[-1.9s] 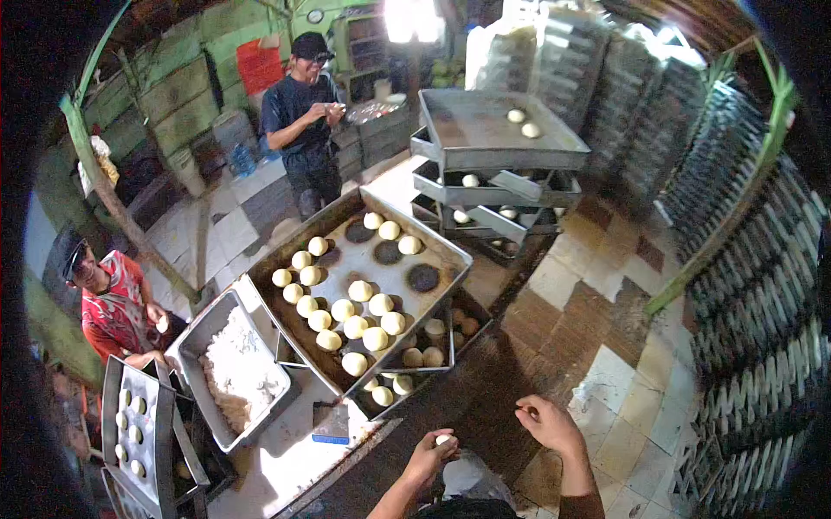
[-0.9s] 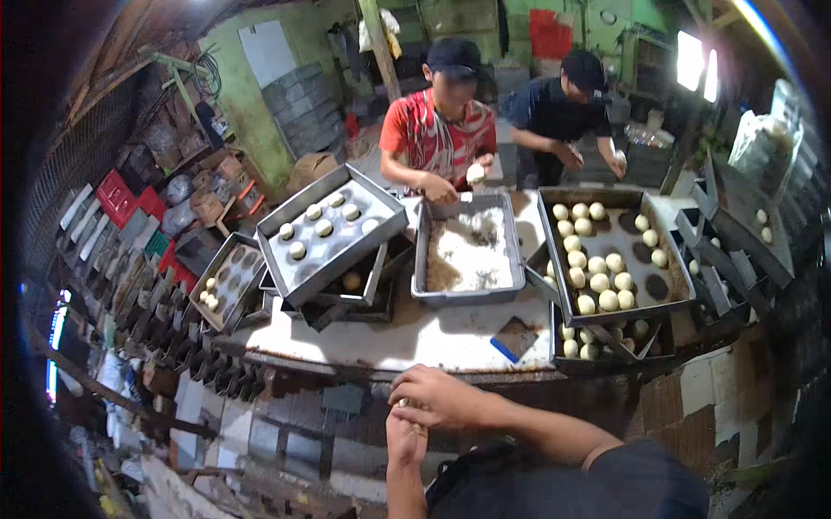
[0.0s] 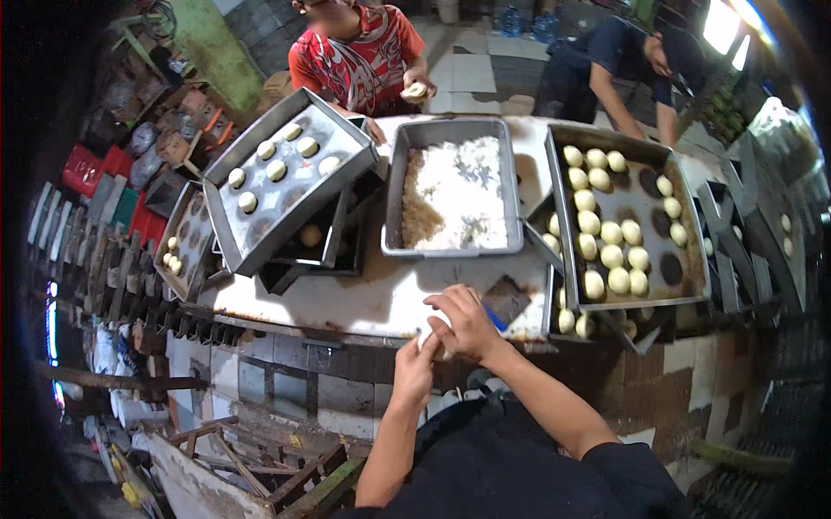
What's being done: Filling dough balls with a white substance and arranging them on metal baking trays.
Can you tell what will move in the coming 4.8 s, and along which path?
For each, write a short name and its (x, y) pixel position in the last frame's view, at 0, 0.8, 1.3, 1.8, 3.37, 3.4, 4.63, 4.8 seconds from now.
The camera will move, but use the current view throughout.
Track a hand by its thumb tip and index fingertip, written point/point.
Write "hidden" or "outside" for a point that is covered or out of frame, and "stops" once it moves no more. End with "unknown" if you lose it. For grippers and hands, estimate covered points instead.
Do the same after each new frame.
pale dough ball: (428, 337) (329, 312) (396, 268) (433, 207) (690, 493) (702, 486) (800, 343) (806, 328)
metal spoon: hidden (473, 194) (465, 205) (446, 206) hidden hidden hidden hidden
left hand: (434, 335)/(442, 330) (319, 303)/(330, 306) (387, 262)/(401, 265) (406, 194)/(430, 193) (693, 506)/(706, 495) (704, 499)/(714, 491) (811, 358)/(812, 349) (813, 342)/(820, 322)
right hand: (436, 316)/(436, 304) (475, 187)/(481, 187) (464, 194)/(466, 194) (462, 210)/(468, 210) (693, 501)/(701, 493) (701, 497)/(709, 490) (808, 350)/(805, 331) (809, 334)/(802, 313)

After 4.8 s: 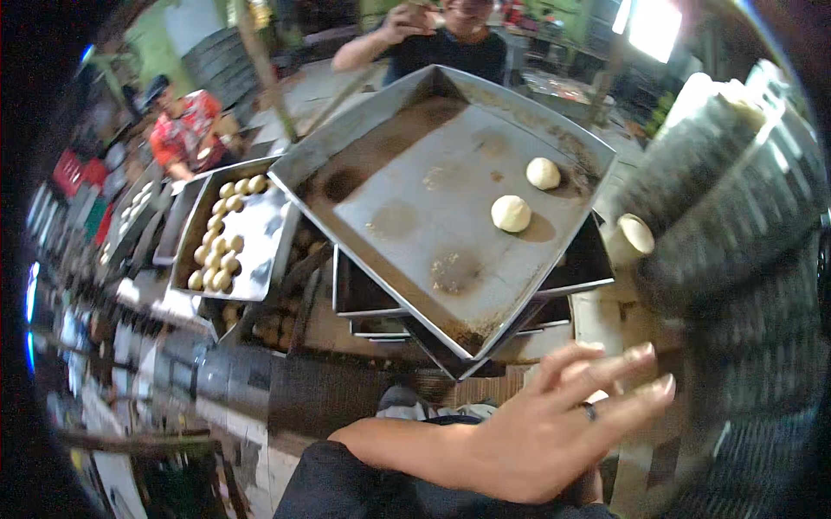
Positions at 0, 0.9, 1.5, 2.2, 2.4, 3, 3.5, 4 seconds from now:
pale dough ball: (596, 398) (459, 238) stops
pale dough ball: (230, 263) (219, 305) (214, 337) (173, 423) (162, 404) (122, 353) (133, 307) (133, 292)
left hand: (606, 448)/(646, 392) (249, 283)/(236, 275) (211, 333)/(223, 319) (177, 418)/(190, 413) (167, 401)/(176, 397) (132, 352)/(139, 351) (134, 305)/(139, 309) (136, 288)/(140, 290)
right hand: (583, 421)/(584, 355) (641, 391)/(637, 385) (421, 474)/(426, 466) (245, 497)/(249, 492) (194, 438)/(195, 433) (122, 341)/(124, 336) (204, 247)/(206, 241) (191, 250)/(193, 247)

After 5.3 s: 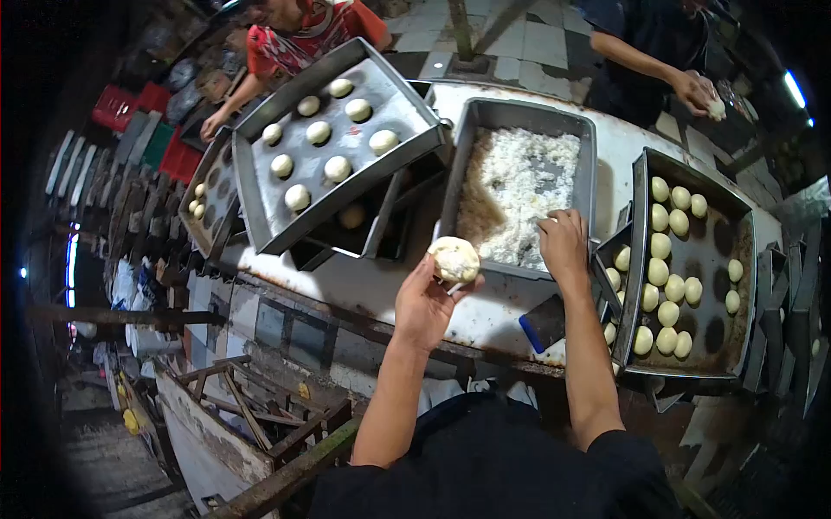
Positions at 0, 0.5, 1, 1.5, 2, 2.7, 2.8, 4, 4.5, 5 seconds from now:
pale dough ball: (454, 259) (441, 446) outside (656, 506) (688, 466) hidden hidden (814, 306) stops
pale dough ball: (692, 291) (692, 291) (692, 291) (692, 291) (692, 291) (692, 291) (692, 291) hidden (656, 508) outside
left hand: (426, 255)/(454, 248) (436, 475)/(435, 442) outside (662, 518)/(677, 500) (708, 458)/(700, 465) unknown
right hand: (552, 232)/(548, 225) (446, 479)/(433, 448) outside (663, 514)/(664, 510) (696, 470)/(698, 466) unknown

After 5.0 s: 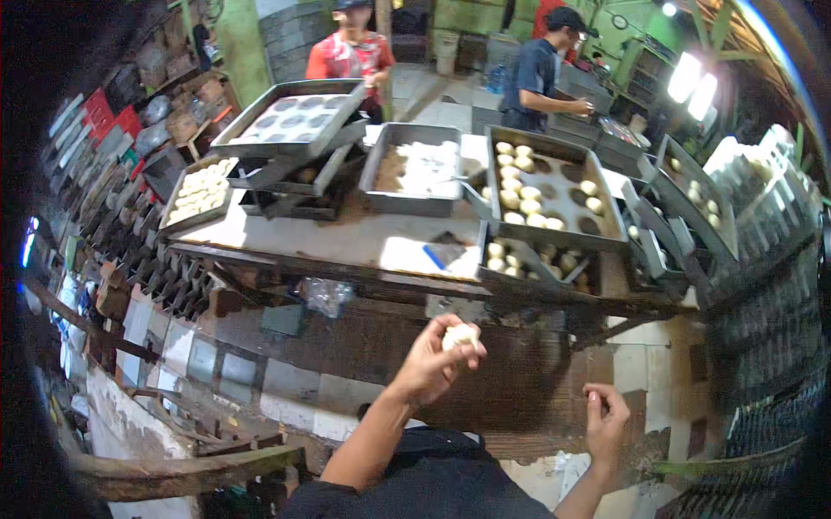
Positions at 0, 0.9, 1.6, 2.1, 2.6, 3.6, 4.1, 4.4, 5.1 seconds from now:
pale dough ball: (460, 340) (307, 231) (311, 207) (272, 250) (347, 195) (364, 210) (343, 441) (449, 513) outside
metal spoon: (444, 180) (444, 180) hidden hidden (387, 185) hidden hidden hidden hidden
left hand: (469, 347)/(463, 320) (303, 233)/(314, 239) (308, 212)/(317, 218) (268, 254)/(280, 255) (342, 198)/(349, 200) (354, 213)/(370, 212) (340, 422)/(348, 402) (471, 500)/(441, 487) outside
right hand: (595, 393)/(591, 390) (403, 186)/(407, 183) (388, 199)/(390, 202) (397, 196)/(397, 195) (403, 194)/(402, 195) (386, 235)/(366, 194) (388, 440)/(350, 417) (462, 473)/(453, 458) outside

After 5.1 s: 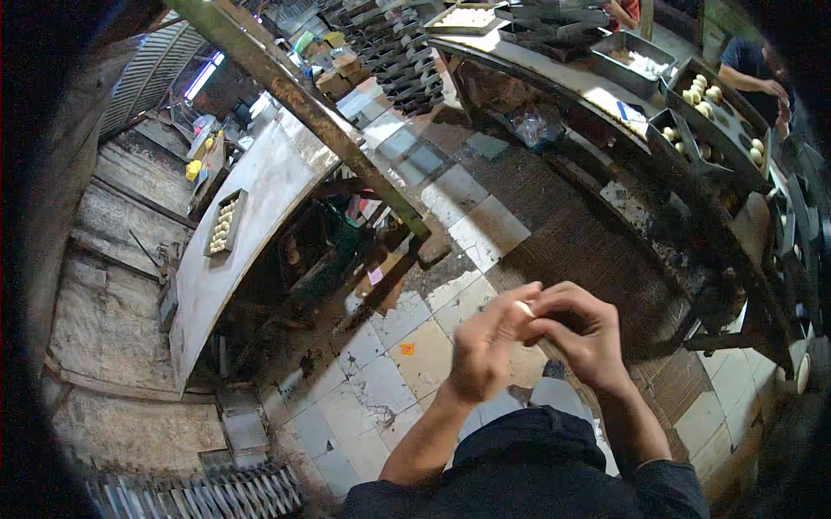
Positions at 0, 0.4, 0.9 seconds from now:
pale dough ball: (522, 311) (358, 431) (379, 450)
left hand: (519, 312)/(527, 291) (338, 409)/(377, 411) (360, 454)/(372, 445)
right hand: (535, 330)/(537, 312) (369, 434)/(361, 424) (380, 451)/(379, 428)

